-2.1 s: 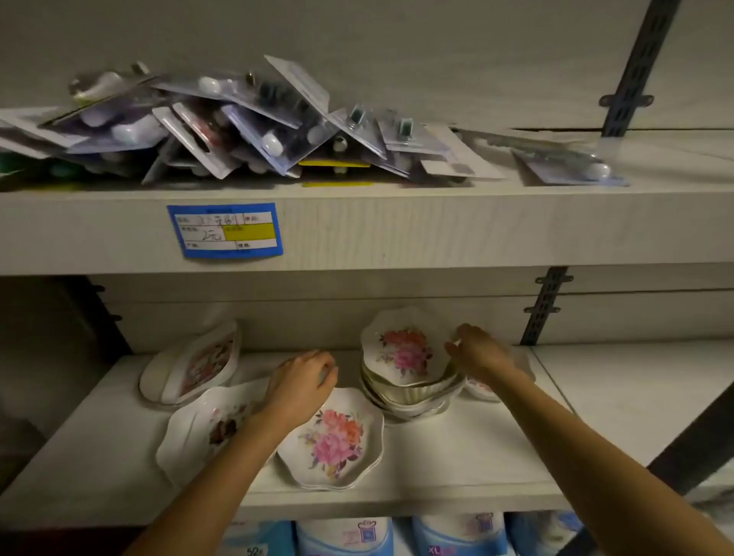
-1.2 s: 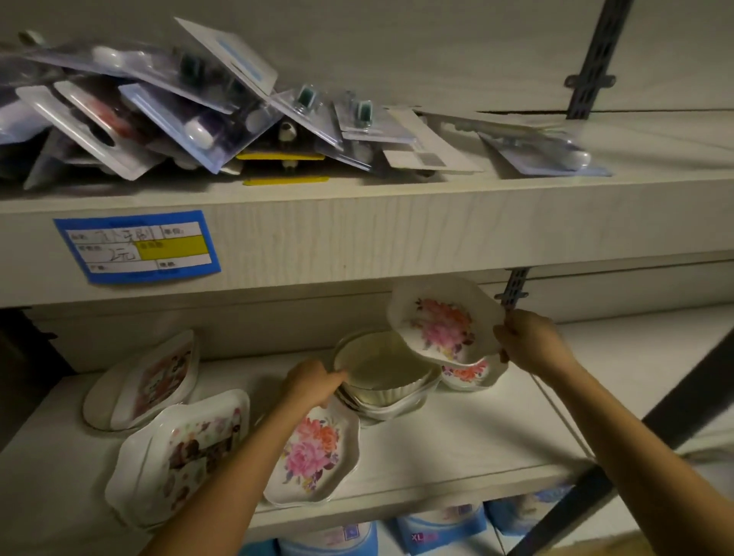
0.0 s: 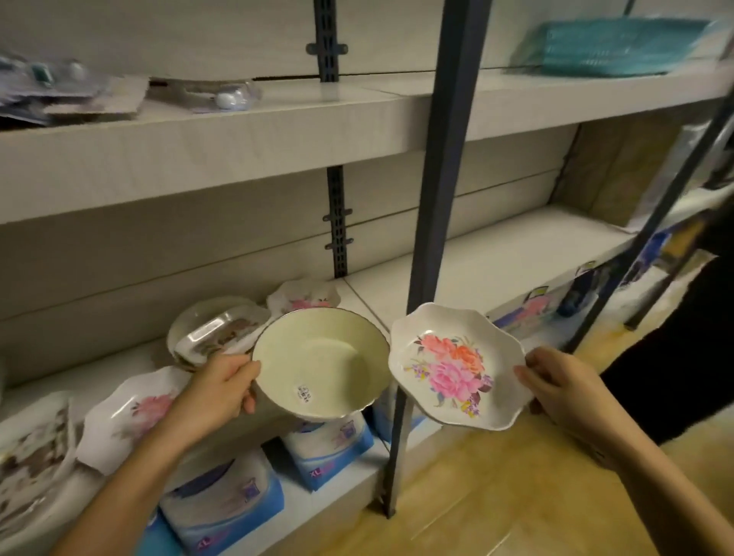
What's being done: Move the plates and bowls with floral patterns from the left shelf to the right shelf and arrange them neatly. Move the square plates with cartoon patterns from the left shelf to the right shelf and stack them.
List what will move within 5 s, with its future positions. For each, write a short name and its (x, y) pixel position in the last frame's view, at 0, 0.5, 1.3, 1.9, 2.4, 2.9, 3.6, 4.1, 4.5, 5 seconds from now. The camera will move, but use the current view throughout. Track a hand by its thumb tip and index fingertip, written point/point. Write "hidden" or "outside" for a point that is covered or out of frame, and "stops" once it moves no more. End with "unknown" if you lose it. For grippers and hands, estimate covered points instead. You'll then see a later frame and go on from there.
scalloped pink peony plate: (459, 367) (630, 366) (576, 248) (512, 241) (484, 243) (466, 246) stops
round cream bowl: (322, 362) (529, 362) (512, 261) (449, 260) (428, 260) (418, 265) stops
left hand: (259, 360)/(266, 386) (431, 360)/(442, 389) (465, 280)/(479, 293) (430, 284)/(451, 290) (417, 269)/(430, 281) (446, 265)/(439, 271) (483, 303)/(480, 313) (416, 401)/(397, 410) (304, 440)/(290, 445) (174, 393)/(173, 405)
right hand: (513, 366)/(518, 381) (683, 369)/(691, 384) (601, 246)/(602, 252) (534, 233)/(538, 240) (506, 231)/(505, 239) (497, 232)/(492, 235) (521, 257)/(499, 255) (469, 332)/(444, 328) (384, 354)/(364, 345) (264, 296)/(280, 305)

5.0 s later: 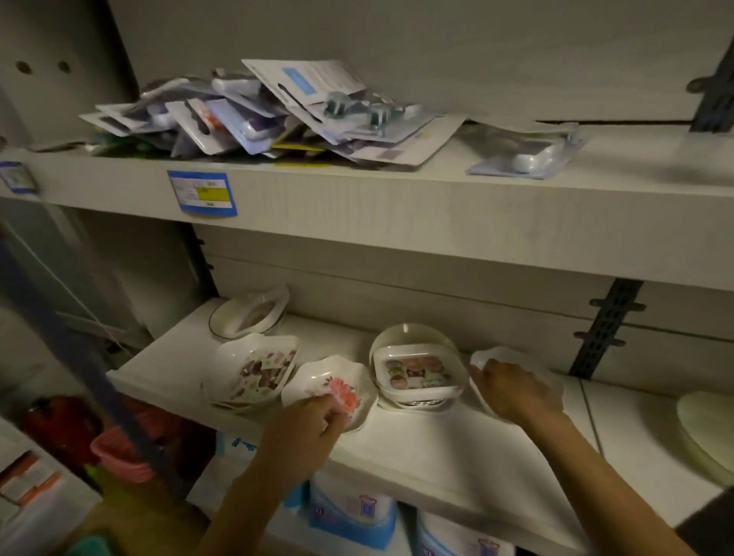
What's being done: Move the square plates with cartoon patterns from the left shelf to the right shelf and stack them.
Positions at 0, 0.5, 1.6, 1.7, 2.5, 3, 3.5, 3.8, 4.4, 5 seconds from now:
square owl cartoon plate: (420, 373) (418, 371) (509, 404) (513, 420) outside hidden outside outside outside outside
square plate with orange cartoon and Chinese characters: hidden (412, 398) (416, 363) (418, 364) outside outside outside outside outside outside
left hand: (346, 405)/(341, 412) (323, 386)/(325, 391) (364, 360)/(368, 379) (363, 357)/(367, 376) (488, 529)/outside outside outside outside outside outside
right hand: (469, 359)/(482, 373) (451, 371)/(470, 375) (558, 451)/(552, 469) (563, 475)/(554, 491) outside unknown

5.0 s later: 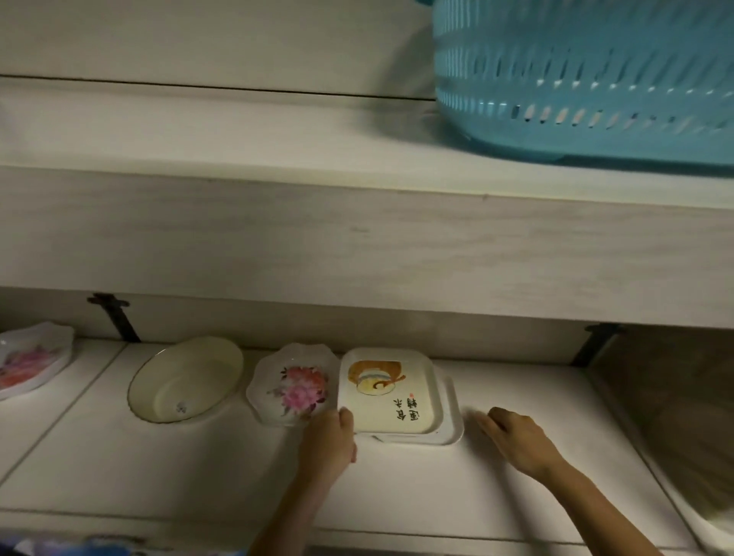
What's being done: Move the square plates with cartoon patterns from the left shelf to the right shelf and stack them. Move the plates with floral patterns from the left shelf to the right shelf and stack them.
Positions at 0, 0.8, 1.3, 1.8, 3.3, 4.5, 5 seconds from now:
square plate with orange cartoon and Chinese characters: (388, 392) (412, 400) stops
left hand: (343, 407)/(351, 434) (346, 401)/(335, 410) (149, 469)/(139, 485) outside outside outside outside
right hand: (475, 409)/(490, 441) (439, 408)/(440, 416) (259, 450)/(271, 454) outside outside outside outside

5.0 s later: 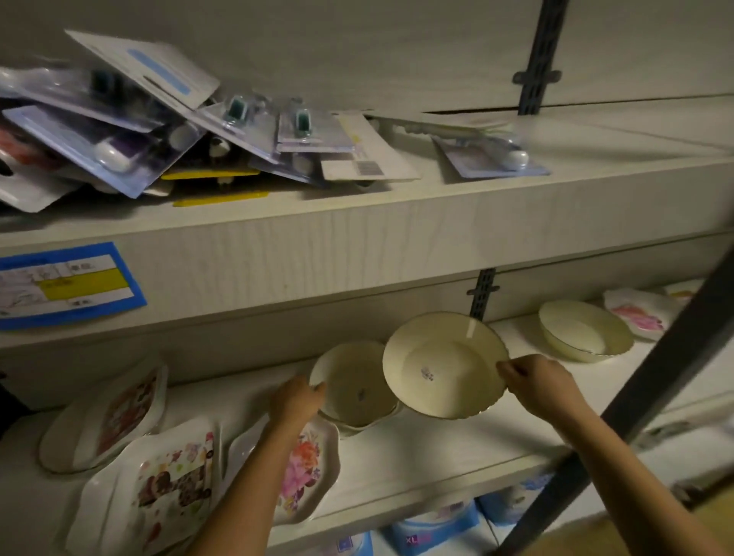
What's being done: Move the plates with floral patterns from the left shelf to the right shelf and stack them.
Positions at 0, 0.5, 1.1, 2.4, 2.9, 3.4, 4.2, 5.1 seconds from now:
round cream bowl: (445, 366) (478, 406) (616, 518) outside (630, 313) (596, 321) (614, 344) hidden
round cream bowl: (353, 383) (352, 389) (540, 525) outside outside outside (606, 315) (570, 322)
left hand: (323, 380)/(304, 385) (306, 372)/(301, 383) (344, 414)/(339, 434) (673, 438)/(692, 470) (662, 413)/(703, 426) (661, 402)/(705, 413) (583, 329)/(583, 343) (698, 401)/(693, 422)
right hand: (498, 361)/(499, 388) (532, 411)/(534, 440) (699, 544)/outside outside (660, 315)/(669, 337) (626, 315)/(623, 338) outside outside/(700, 364)

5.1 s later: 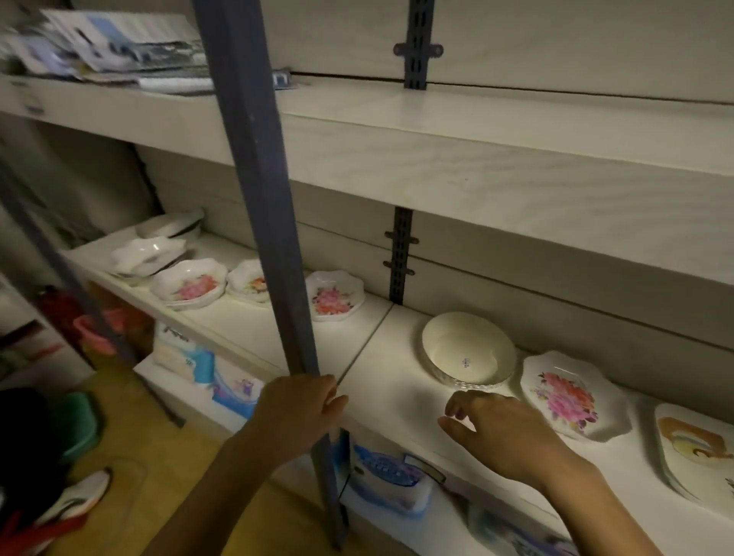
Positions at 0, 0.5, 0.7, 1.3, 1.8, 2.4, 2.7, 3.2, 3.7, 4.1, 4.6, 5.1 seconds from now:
scalloped multicolor bouquet plate: (251, 281) (251, 281) (251, 281) (251, 281) (251, 281) (242, 268) (230, 269) (198, 279) (172, 374) outside outside (652, 549)
scalloped pink peony plate: (189, 283) (189, 283) (189, 283) (189, 283) (189, 283) (189, 283) (184, 278) (193, 262) (213, 319) (220, 403) (319, 471) (457, 404)
left hand: (352, 389)/(336, 400) (182, 366)/(180, 368) (137, 350)/(141, 350) (141, 285)/(129, 293) (160, 271)/(155, 278) (163, 279)/(159, 289) (161, 278)/(147, 284) (171, 259)/(152, 270) (196, 303)/(169, 311) (198, 382)/(163, 393) (285, 439)/(248, 468) (409, 394)/(394, 420)
right hand: (435, 409)/(435, 400) (260, 392)/(273, 391) (214, 370)/(230, 374) (237, 298)/(247, 314) (262, 282)/(278, 297) (265, 292)/(257, 298) (258, 299)/(251, 305) (237, 325)/(226, 330) (214, 464)/(207, 466) outside outside outside

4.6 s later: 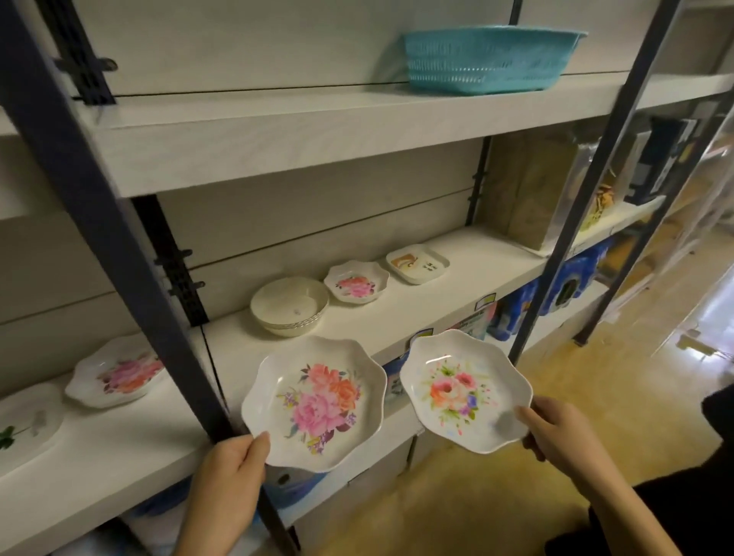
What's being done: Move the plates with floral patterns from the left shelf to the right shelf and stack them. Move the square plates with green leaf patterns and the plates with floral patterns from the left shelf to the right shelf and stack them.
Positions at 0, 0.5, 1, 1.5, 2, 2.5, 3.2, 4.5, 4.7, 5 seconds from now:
scalloped multicolor bouquet plate: (466, 391) (438, 272) (392, 237) (380, 244) (417, 220) (417, 220) hidden hidden hidden hidden
scalloped pink peony plate: (314, 404) (334, 308) (321, 281) (342, 273) (359, 248) (364, 258) (372, 251) hidden hidden hidden
left hand: (266, 430)/(265, 473) (302, 336)/(311, 352) (290, 319)/(307, 332) (314, 317)/(337, 322) (333, 275)/(339, 290) (339, 276)/(336, 295) (322, 303)/(314, 317) outside outside outside
right hand: (512, 407)/(508, 423) (464, 293)/(465, 306) (401, 252)/(410, 263) (375, 253)/(374, 261) (401, 253)/(398, 262) (415, 254)/(409, 261) (374, 282)/(364, 287) (78, 470)/(73, 470) (91, 425)/(105, 436) (129, 373)/(155, 387)

